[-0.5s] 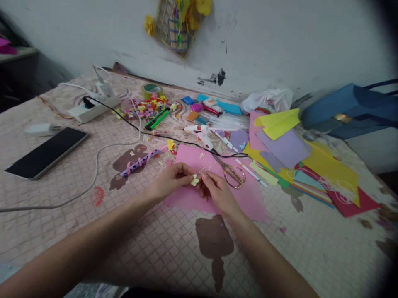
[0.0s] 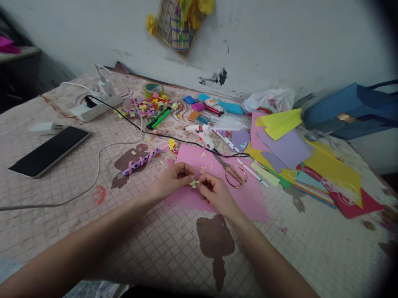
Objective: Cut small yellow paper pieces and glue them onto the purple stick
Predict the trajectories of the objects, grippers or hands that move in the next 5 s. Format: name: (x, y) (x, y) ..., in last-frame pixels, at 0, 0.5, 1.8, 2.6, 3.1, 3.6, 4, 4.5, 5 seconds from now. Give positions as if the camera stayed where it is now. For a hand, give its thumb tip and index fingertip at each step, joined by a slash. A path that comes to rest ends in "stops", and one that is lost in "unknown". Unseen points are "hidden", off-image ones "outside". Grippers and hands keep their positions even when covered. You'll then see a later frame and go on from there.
left hand: (198, 178)/(195, 175) (197, 177)/(195, 175) (197, 173)/(201, 176) (200, 178)/(199, 183) (200, 179)/(198, 186) (201, 178)/(199, 184) (198, 172)/(197, 176) (195, 173)/(197, 174) (197, 178)/(199, 177)
right hand: (197, 183)/(200, 188) (197, 181)/(200, 189) (206, 176)/(205, 185) (198, 180)/(200, 177) (201, 182)/(204, 178) (205, 177)/(205, 176) (204, 177)/(203, 179) (201, 185)/(194, 185) (207, 182)/(203, 186)

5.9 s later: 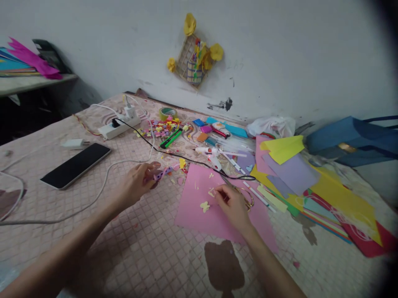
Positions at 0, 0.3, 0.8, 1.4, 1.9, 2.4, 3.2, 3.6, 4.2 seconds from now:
purple stick wrapped with pink paper: (163, 173) (161, 166) (153, 151) (143, 132) (145, 132) (160, 160) (169, 199) (168, 203) (168, 203)
left hand: (156, 181)/(156, 171) (156, 176)/(155, 166) (152, 159)/(149, 147) (144, 141)/(140, 127) (146, 144)/(142, 130) (157, 172)/(154, 158) (164, 201)/(164, 191) (170, 191)/(169, 187) (174, 194)/(174, 186)
right hand: (216, 193)/(215, 196) (217, 194)/(214, 196) (179, 188)/(176, 192) (160, 165)/(155, 163) (168, 194)/(163, 185) (208, 186)/(201, 183) (211, 196)/(205, 192) (217, 193)/(211, 190) (217, 194)/(213, 191)

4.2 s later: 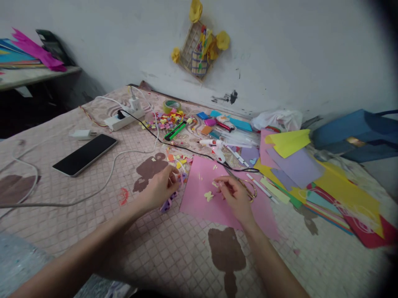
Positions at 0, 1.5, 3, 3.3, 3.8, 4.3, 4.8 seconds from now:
left hand: (179, 183)/(178, 175) (187, 180)/(189, 182) (211, 191)/(209, 197) (216, 194)/(209, 200) (210, 192)/(209, 197) (211, 196)/(208, 201) (215, 194)/(209, 200)
right hand: (221, 184)/(216, 181) (213, 195)/(213, 199) (217, 194)/(213, 198) (218, 192)/(215, 196) (218, 198)/(214, 199) (215, 197)/(214, 201) (219, 191)/(215, 198)

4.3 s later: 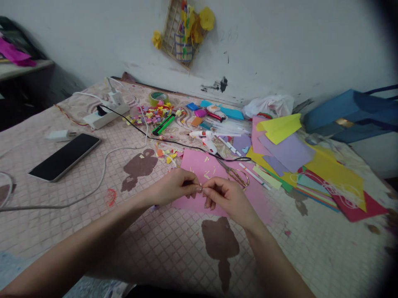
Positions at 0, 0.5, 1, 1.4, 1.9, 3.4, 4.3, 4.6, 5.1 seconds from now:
white hot glue gun: (204, 136) (204, 136) (204, 136) (204, 136) (204, 136) (205, 144) (206, 148) stops
small yellow paper butterfly: (201, 187) (203, 186) (199, 190) (198, 189) (198, 188) (193, 188) stops
left hand: (201, 189)/(199, 195) (204, 187)/(199, 193) (205, 185)/(207, 188) (197, 177)/(195, 179) (197, 180)/(198, 182) (165, 154)/(164, 154) (162, 155)/(164, 155) stops
right hand: (205, 190)/(203, 194) (208, 184)/(205, 191) (217, 174)/(218, 186) (201, 184)/(206, 192) (205, 183)/(206, 188) (202, 154)/(201, 154) (203, 160)/(205, 163) stops

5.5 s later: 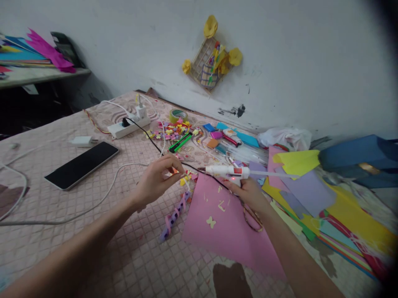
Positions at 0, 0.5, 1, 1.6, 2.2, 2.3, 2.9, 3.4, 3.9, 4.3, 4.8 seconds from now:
white hot glue gun: (229, 171) (211, 172) (201, 178) stops
small yellow paper butterfly: (211, 222) (211, 222) (211, 222) (211, 222) (211, 222) (211, 222) (211, 222) (211, 222) (214, 223) (214, 211) (198, 207)
small yellow paper butterfly: (185, 178) (181, 193) (180, 196) (181, 201) stops
left hand: (183, 175)/(182, 177) (180, 191)/(176, 192) (182, 194)/(176, 195) (182, 197)/(179, 198) (184, 197)/(181, 199) (184, 197)/(181, 199) (185, 197)/(182, 199) (185, 198)/(180, 200) (184, 193)/(179, 191) (189, 193)/(186, 191) (197, 200)/(196, 200)
right hand: (225, 182)/(223, 182) (218, 177)/(220, 166) (214, 185)/(211, 183) (184, 210)/(185, 210) (184, 207)/(185, 209) (185, 206)/(186, 210) (186, 203)/(186, 211) (203, 197)/(202, 205) (218, 227)/(217, 222) (219, 215)/(220, 216) (204, 208)/(202, 202)

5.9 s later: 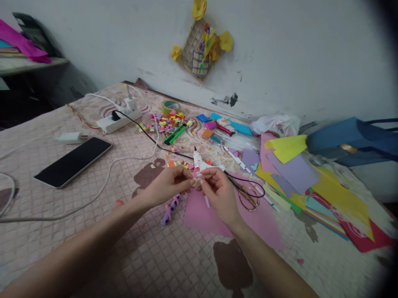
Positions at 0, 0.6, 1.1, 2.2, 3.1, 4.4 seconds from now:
white hot glue gun: (200, 163) (200, 163) (200, 163) (200, 163) (200, 163) (226, 163)
small yellow paper butterfly: (197, 182) (185, 167) (190, 173) (189, 173) (185, 168) (183, 167)
left hand: (197, 182)/(193, 183) (185, 167)/(181, 171) (191, 173)/(186, 176) (186, 173)/(189, 173) (183, 167)/(183, 168) (177, 169)/(181, 171)
right hand: (201, 180)/(202, 176) (206, 167)/(204, 164) (195, 168)/(195, 172) (193, 175)/(190, 176) (209, 171)/(205, 162) (222, 176)/(223, 178)

